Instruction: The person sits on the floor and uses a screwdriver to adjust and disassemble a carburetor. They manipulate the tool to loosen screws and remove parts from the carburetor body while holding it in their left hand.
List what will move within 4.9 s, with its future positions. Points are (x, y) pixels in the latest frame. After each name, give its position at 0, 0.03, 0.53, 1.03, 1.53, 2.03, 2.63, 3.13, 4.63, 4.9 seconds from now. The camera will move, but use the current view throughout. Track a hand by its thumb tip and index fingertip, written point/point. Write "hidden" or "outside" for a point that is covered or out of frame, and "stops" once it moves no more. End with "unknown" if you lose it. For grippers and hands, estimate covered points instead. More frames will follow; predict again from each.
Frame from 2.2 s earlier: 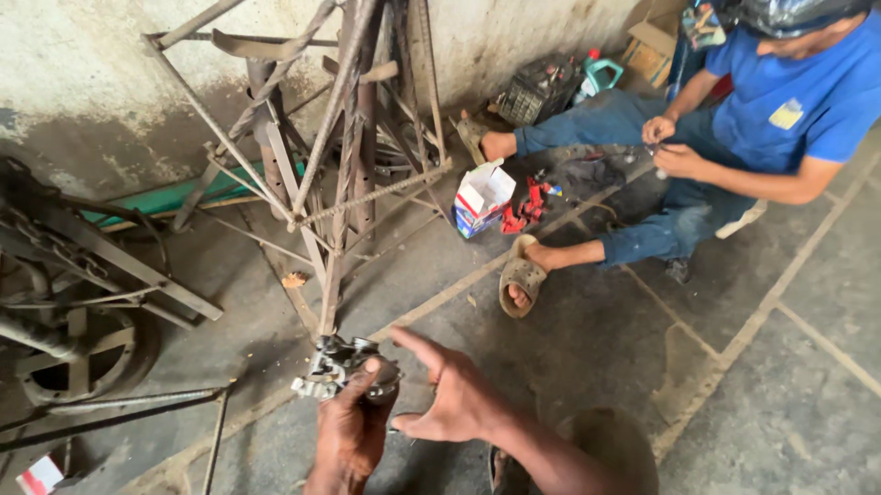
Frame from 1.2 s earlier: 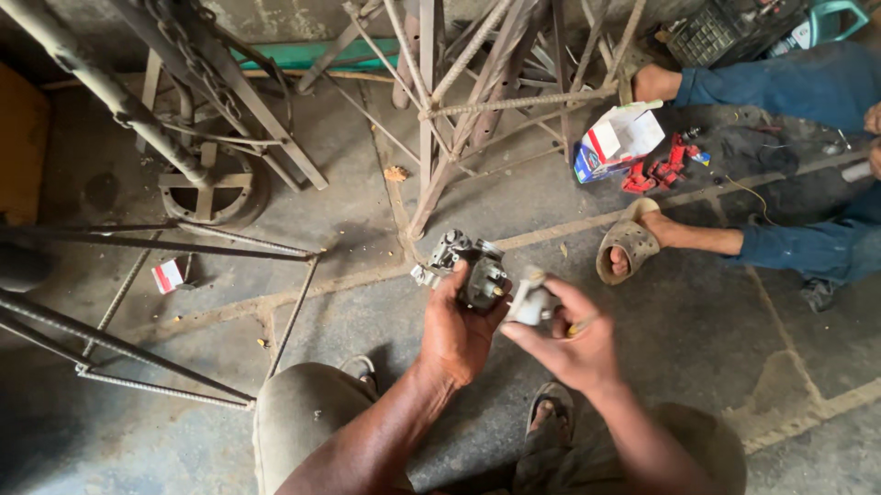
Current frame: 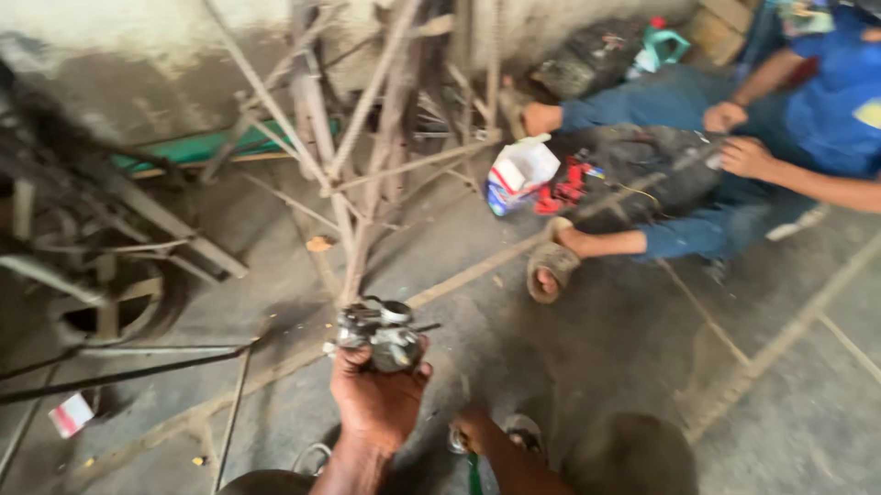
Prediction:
metal carburetor body: (377, 334) (382, 332) (358, 321) (386, 326) (231, 295) (323, 332) (440, 342) (373, 323) (321, 333) (271, 332)
green and yellow screwdriver: (474, 470) (471, 465) (442, 398) (433, 452) (355, 381) (449, 367) (482, 377) (495, 374) (410, 368) (385, 385)
small brass carburetor jet: hidden hidden hidden hidden hidden hidden hidden hidden (349, 370) (298, 347)
left hand: (367, 343)/(386, 320) (368, 340)/(388, 319) (347, 330)/(366, 310) (372, 324)/(394, 331) (203, 298)/(251, 279) (305, 347)/(337, 319) (421, 344)/(457, 338) (352, 331)/(394, 318) (297, 368)/(354, 307) (245, 361)/(292, 307)
right hand: (444, 410)/(454, 411) (443, 407)/(452, 408) (418, 380)/(414, 357) (404, 432)/(398, 418) (437, 449)/(436, 436) (474, 359)/(461, 362) (478, 335)/(480, 361) (499, 352)/(493, 330) (459, 420)/(426, 416) (432, 438)/(419, 433)

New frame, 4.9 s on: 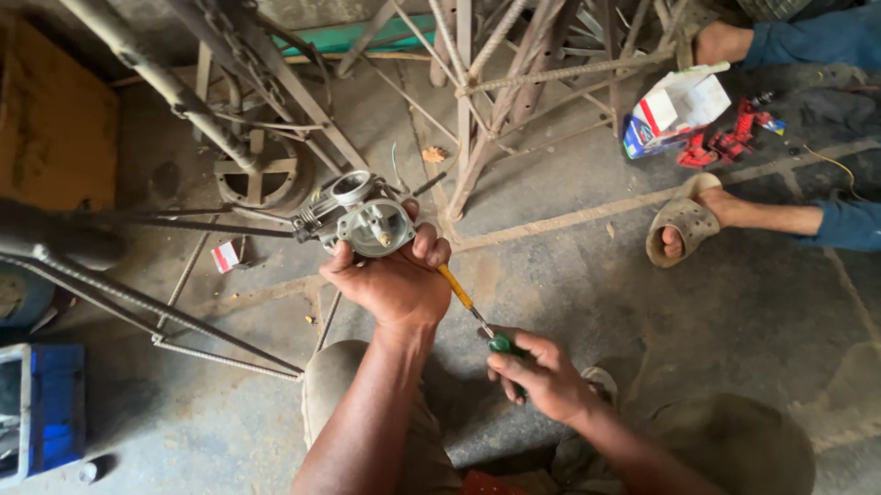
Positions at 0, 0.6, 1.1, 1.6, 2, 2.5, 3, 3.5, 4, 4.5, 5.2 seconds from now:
metal carburetor body: (361, 217) (381, 227) (393, 236) (407, 248) (399, 231) (374, 192) (399, 196) (393, 201) (393, 199) (393, 204) (400, 207)
green and yellow screwdriver: (461, 296) (476, 320) (493, 329) (495, 335) (498, 316) (529, 317) (531, 333) (537, 327) (534, 325) (531, 330) (533, 322)
small brass carburetor jet: (384, 238) (399, 252) (413, 274) (434, 288) (424, 250) hidden hidden hidden hidden hidden hidden
left hand: (335, 239)/(384, 197) (350, 247)/(416, 220) (359, 258)/(429, 234) (377, 276)/(446, 249) (380, 244)/(426, 217) (363, 206)/(382, 180) (400, 215)/(404, 190) (400, 222)/(395, 192) (396, 222)/(390, 194) (404, 232)/(394, 189) (414, 236)/(407, 202)
right hand: (496, 358)/(484, 350) (487, 367)/(468, 357) (521, 357)/(491, 375) (488, 362)/(481, 356) (509, 366)/(506, 338) (570, 374)/(572, 337) (579, 391)/(571, 354) (581, 382)/(578, 350) (578, 378)/(575, 346) (575, 380)/(569, 348) (560, 363)/(571, 321)

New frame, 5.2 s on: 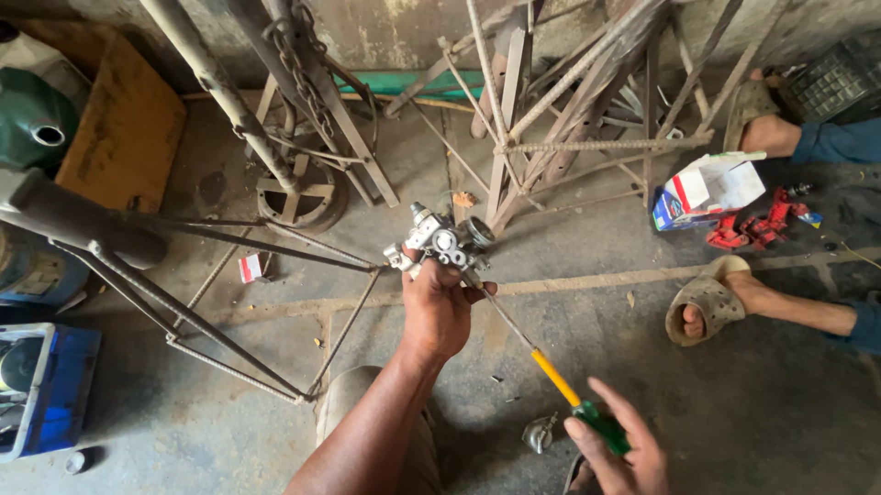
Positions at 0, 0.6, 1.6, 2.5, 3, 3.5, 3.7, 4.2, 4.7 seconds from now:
metal carburetor body: (443, 243) (492, 266) (540, 315) (545, 316) (545, 316) (542, 316) (542, 314) (529, 312) (474, 289)
green and yellow screwdriver: (555, 377) (544, 400) (600, 399) (603, 387) (615, 388) (621, 388) (608, 387) (621, 400) (537, 436)
small brass carburetor jet: hidden hidden hidden hidden hidden (572, 362) (572, 364) (570, 367) (542, 386)
left hand: (452, 273)/(450, 240) (494, 290)/(503, 265) (540, 328)/(550, 318) (550, 342)/(545, 321) (551, 342)/(545, 321) (548, 340)/(538, 320) (550, 340)/(540, 323) (534, 328)/(517, 305) (479, 295)/(482, 285)
right hand: (578, 425)/(595, 383) (559, 420)/(539, 416) (578, 369)/(579, 372) (582, 368)/(573, 381) (579, 374)/(567, 371) (575, 377)/(574, 365) (585, 370)/(570, 375) (576, 388)/(580, 378) (518, 400)/(520, 404)

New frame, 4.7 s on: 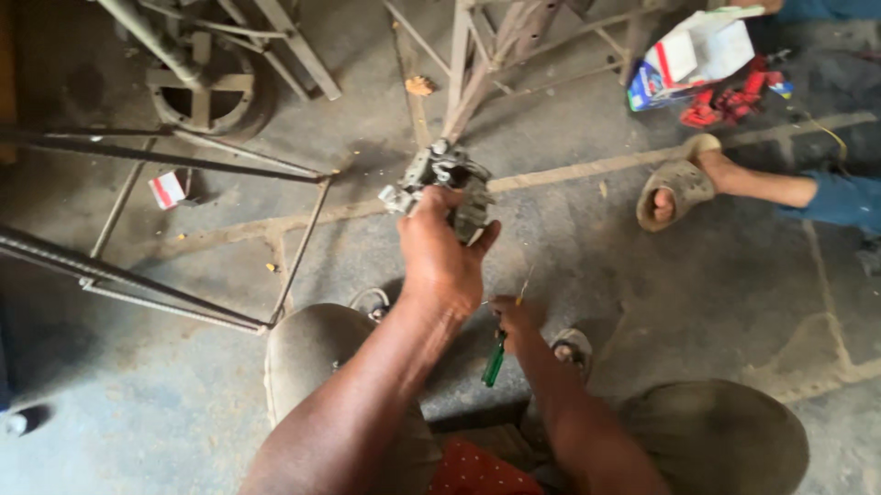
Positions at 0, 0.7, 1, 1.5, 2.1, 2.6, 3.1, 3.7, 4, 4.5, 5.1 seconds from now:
metal carburetor body: (443, 187) (460, 175) (418, 145) (368, 136) (379, 143) (379, 144) (399, 138) (391, 149) (407, 147) (448, 161) (441, 165)
green and yellow screwdriver: (509, 323) (576, 249) (573, 247) (496, 281) (512, 280) (514, 282) (524, 282) (513, 289) (508, 295) (523, 324) (529, 325)
small brass carburetor jet: (523, 282) (490, 299) stops
left hand: (451, 195)/(453, 180) (451, 172)/(477, 165) (392, 147)/(432, 127) (354, 152)/(370, 117) (380, 164)/(368, 138) (382, 165)/(367, 135) (411, 170)/(417, 154) (398, 178)/(380, 146) (411, 174)/(393, 143) (449, 190)/(434, 155) (438, 185)/(455, 153)
right hand: (489, 292)/(492, 295) (558, 291)/(566, 282) (561, 324)/(578, 283) (532, 343)/(527, 296) (560, 340)/(544, 301) (564, 341)/(543, 302) (563, 327)/(550, 294) (568, 310)/(527, 306) (538, 330)/(523, 333) (542, 322)/(504, 330) (543, 327)/(518, 339)

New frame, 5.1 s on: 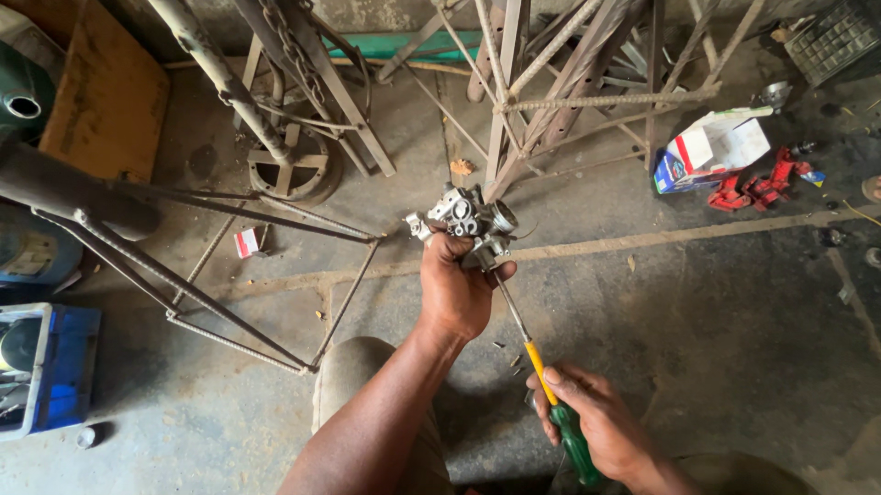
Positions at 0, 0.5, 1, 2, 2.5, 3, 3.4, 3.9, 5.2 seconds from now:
metal carburetor body: (468, 226) (468, 224) (474, 225) (476, 231) (473, 232) (474, 232) (481, 234) (486, 237) (498, 242)
left hand: (465, 239)/(480, 217) (461, 241)/(466, 214) (467, 248)/(476, 215) (469, 254)/(479, 218) (461, 249)/(483, 218) (467, 250)/(481, 220) (474, 248)/(483, 222) (477, 258)/(480, 217) (492, 267)/(495, 241)

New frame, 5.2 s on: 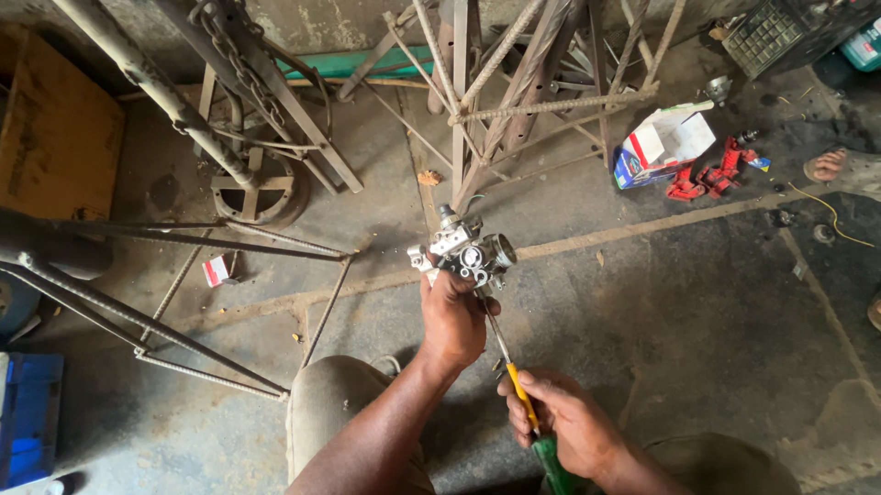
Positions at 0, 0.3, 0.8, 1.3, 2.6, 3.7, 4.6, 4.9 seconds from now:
metal carburetor body: (467, 254) (467, 255) (416, 236) (367, 231) (369, 225) (370, 223) (378, 228) (374, 229)
green and yellow screwdriver: (522, 395) (524, 388) (490, 371) (488, 332) (492, 332) stops
left hand: (462, 279)/(463, 253) (464, 274)/(464, 253) (409, 249)/(412, 233) (356, 241)/(366, 216) (364, 240)/(359, 220) (365, 243)/(356, 205) (373, 251)/(368, 213) (373, 253)/(379, 219)
right hand: (529, 376)/(506, 393) (520, 379)/(506, 381) (517, 417)/(485, 376) (543, 399)/(526, 388) (567, 385)/(531, 393) (566, 378)/(528, 387) (572, 382)/(540, 387) (539, 390)/(553, 358)

